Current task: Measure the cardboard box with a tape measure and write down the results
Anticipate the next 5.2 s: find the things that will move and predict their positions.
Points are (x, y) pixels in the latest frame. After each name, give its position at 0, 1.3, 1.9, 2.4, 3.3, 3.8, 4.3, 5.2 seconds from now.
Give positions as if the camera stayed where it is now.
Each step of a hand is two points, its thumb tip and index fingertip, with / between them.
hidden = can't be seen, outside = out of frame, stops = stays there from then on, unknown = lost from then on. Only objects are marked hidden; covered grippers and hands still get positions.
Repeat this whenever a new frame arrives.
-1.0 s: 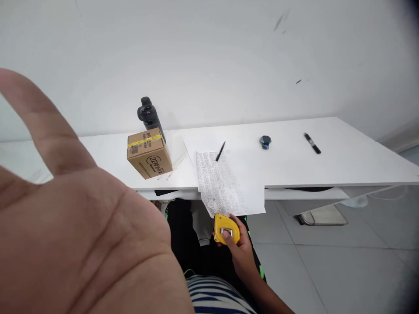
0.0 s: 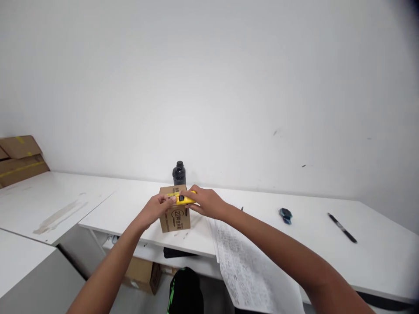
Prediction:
yellow tape measure: (185, 198) (176, 229) (174, 219) (175, 217) (172, 202) (174, 195) (174, 224) (173, 204)
right hand: (190, 204)/(182, 192) (174, 233)/(172, 216) (173, 222)/(173, 207) (174, 225)/(174, 208) (170, 203)/(174, 192) (173, 200)/(178, 183) (174, 231)/(177, 211) (170, 208)/(176, 189)

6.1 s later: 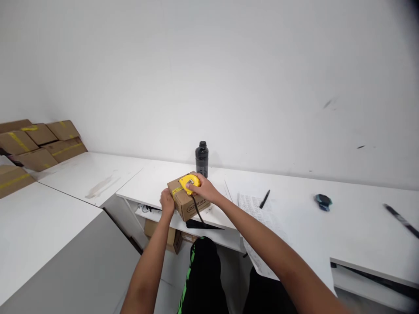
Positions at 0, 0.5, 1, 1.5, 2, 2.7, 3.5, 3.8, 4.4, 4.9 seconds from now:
yellow tape measure: (189, 182) (196, 177) (190, 176) (225, 186) (236, 189) (215, 182) (261, 205) (274, 200) (256, 181) (259, 180)
small cardboard box with yellow tape: (190, 197) (201, 195) (202, 199) (203, 194) (203, 192) (203, 195) (205, 177) stops
slim black pen: (264, 199) (264, 199) (264, 199) (264, 199) (264, 199) (264, 199) (264, 199) (264, 199) (272, 190) (297, 193)
left hand: (170, 188)/(172, 188) (189, 188)/(185, 181) (189, 188)/(185, 178) (190, 184)/(188, 177) (191, 184)/(188, 176) (190, 184)/(188, 176) (201, 176)/(188, 169) (273, 198)/(277, 202) (256, 174)/(258, 178) (262, 174)/(262, 178)
right hand: (188, 184)/(189, 176) (193, 177)/(198, 170) (189, 179)/(187, 168) (225, 191)/(219, 178) (237, 195)/(230, 180) (214, 186)/(214, 175) (260, 210)/(264, 200) (287, 203)/(280, 192) (280, 188)/(275, 187) (281, 182)/(275, 189)

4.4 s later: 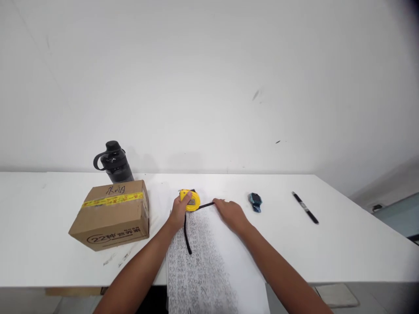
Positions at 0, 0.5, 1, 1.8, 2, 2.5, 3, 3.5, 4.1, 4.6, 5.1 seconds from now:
slim black pen: (209, 204) (231, 208) (227, 205) (228, 205) (228, 203) (229, 205) (230, 204) (230, 203) (230, 202) (232, 206) (223, 207)
left hand: (189, 192)/(193, 194) (194, 193)/(196, 195) stops
right hand: (216, 203)/(212, 201) (215, 198)/(211, 206) (210, 202)/(212, 212) (210, 203)/(213, 213) (211, 202)/(214, 212) (211, 202)/(215, 212) (213, 200)/(216, 211) (213, 201)/(217, 212) (215, 201)/(219, 210) (216, 197)/(215, 205) (217, 199)/(219, 188)

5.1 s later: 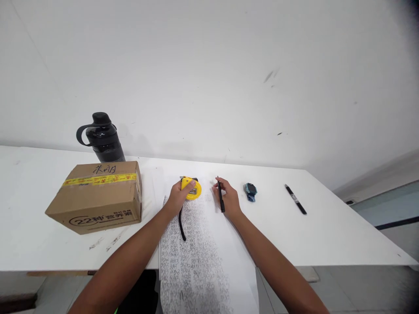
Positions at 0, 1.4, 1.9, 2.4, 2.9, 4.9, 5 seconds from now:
yellow tape measure: (191, 188) hidden hidden outside outside (105, 178) (95, 182)
small cardboard box with yellow tape: (97, 196) (97, 196) (97, 196) (103, 200) (136, 235) (119, 228) (118, 227)
slim black pen: (221, 196) (188, 209) stops
right hand: (214, 188)/(216, 177) (200, 190)/(201, 178) unknown

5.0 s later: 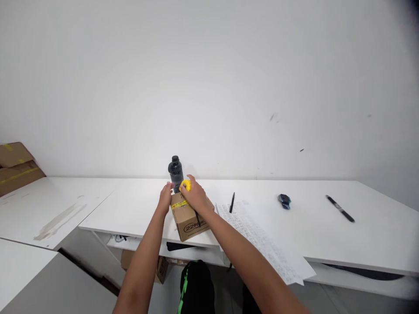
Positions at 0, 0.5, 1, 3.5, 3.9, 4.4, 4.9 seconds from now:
yellow tape measure: (186, 185) (181, 188) (187, 196) (157, 196) (159, 197) (177, 196) (181, 197)
small cardboard box with yellow tape: (191, 215) (192, 215) hidden (171, 226) (176, 228) (192, 222) (193, 223)
left hand: (171, 183)/(175, 187) (178, 185)/(179, 194) unknown
right hand: (184, 186)/(188, 176) (180, 192)/(181, 177) (187, 202)/(186, 189) (154, 193)/(160, 190) (154, 195)/(162, 190) (178, 204)/(170, 191) (182, 205)/(174, 191)

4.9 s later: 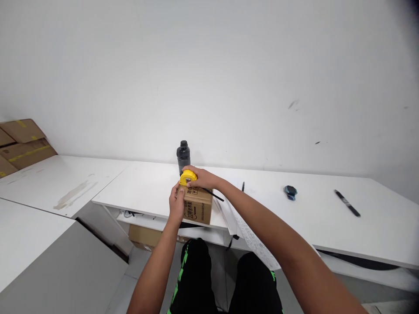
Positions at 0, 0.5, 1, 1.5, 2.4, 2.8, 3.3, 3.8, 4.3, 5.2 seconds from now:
yellow tape measure: (188, 178) (188, 178) (188, 178) (188, 178) (189, 178) (189, 178) (193, 179) (230, 185) (221, 182) (183, 178)
right hand: (189, 186)/(182, 172) (190, 186)/(182, 173) (190, 187)/(182, 172) (190, 186)/(182, 170) (190, 186)/(183, 170) (190, 186)/(183, 170) (195, 187)/(187, 172) (232, 193)/(222, 177) (220, 189)/(213, 175) (182, 185)/(179, 169)

